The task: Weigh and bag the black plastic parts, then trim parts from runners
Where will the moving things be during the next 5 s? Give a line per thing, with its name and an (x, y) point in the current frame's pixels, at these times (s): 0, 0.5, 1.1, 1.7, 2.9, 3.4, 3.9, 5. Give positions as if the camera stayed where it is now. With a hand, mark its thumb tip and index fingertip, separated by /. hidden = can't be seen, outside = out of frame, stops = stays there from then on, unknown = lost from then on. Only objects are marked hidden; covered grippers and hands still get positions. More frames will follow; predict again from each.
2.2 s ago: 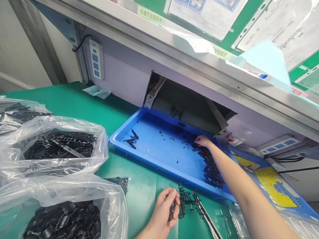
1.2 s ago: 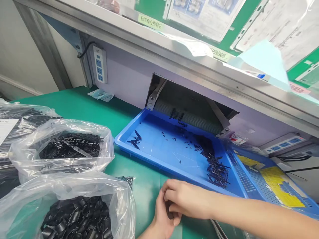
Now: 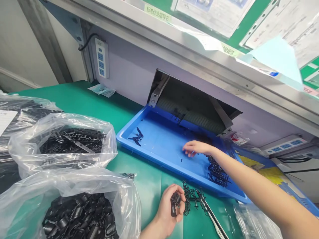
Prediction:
left hand: (178, 184)/(180, 192) (178, 183)/(181, 192) (179, 184)/(181, 191) (177, 183)/(180, 191) (178, 180)/(182, 193) (174, 177)/(181, 191) unknown
right hand: (184, 148)/(183, 152) (204, 140)/(203, 143) (208, 145)/(208, 146) (179, 152)/(178, 153) (182, 99)/(183, 99) (173, 136)/(173, 138) (174, 192)/(171, 193) (199, 144)/(193, 138)

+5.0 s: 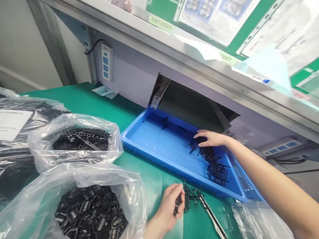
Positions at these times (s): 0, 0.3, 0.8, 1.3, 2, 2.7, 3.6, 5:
handful of black plastic parts: (177, 202) (178, 205) (178, 203) (177, 204) (179, 207) (172, 206) (170, 203) hidden
bunch of black plastic runners: (217, 171) (217, 171) (199, 164) (188, 159) (180, 155) (159, 145) (199, 148) (221, 220)
left hand: (183, 183)/(181, 192) (186, 187)/(182, 194) (187, 188)/(181, 193) (186, 187)/(181, 192) (189, 191)/(183, 194) (183, 190)/(177, 190) (180, 187)/(174, 192) (129, 208)/(118, 212)
right hand: (199, 145)/(193, 139) (221, 169)/(215, 155) (201, 154)/(205, 153) (192, 156)/(193, 149) (180, 162)/(181, 147) (150, 150)/(160, 139) (192, 140)/(191, 141) (233, 206)/(220, 188)

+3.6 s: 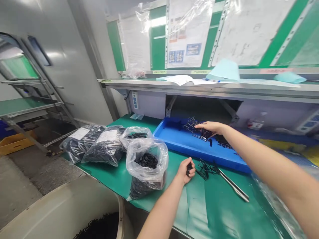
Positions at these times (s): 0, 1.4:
bunch of black plastic runners: (199, 131) (229, 176)
left hand: (192, 157)/(191, 163) (160, 146)/(157, 152)
right hand: (193, 127)/(196, 130) (233, 163)/(226, 157)

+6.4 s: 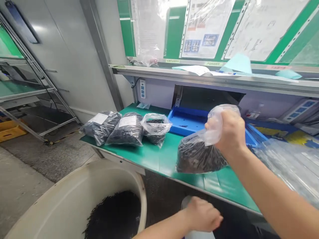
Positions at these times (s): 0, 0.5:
left hand: (219, 216)/(212, 217) outside

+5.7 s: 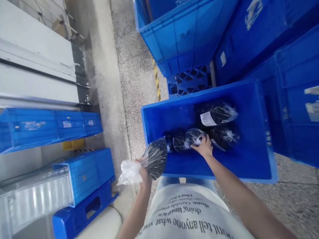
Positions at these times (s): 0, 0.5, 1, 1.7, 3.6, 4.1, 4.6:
clear bag of curved black parts: (152, 159) (173, 124) (174, 124) (176, 124) hidden hidden hidden
left hand: (136, 157)/(142, 159) (164, 120)/(167, 119) unknown
right hand: (192, 145)/(201, 136) (199, 144)/(201, 139) (197, 144)/(203, 134) (178, 131)/(178, 120) unknown

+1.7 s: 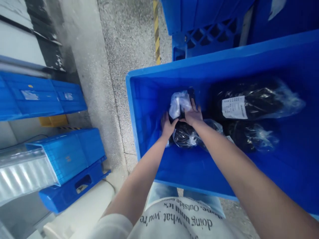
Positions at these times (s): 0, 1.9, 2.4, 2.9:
left hand: (177, 119)/(170, 111) (177, 206)/(182, 196) unknown

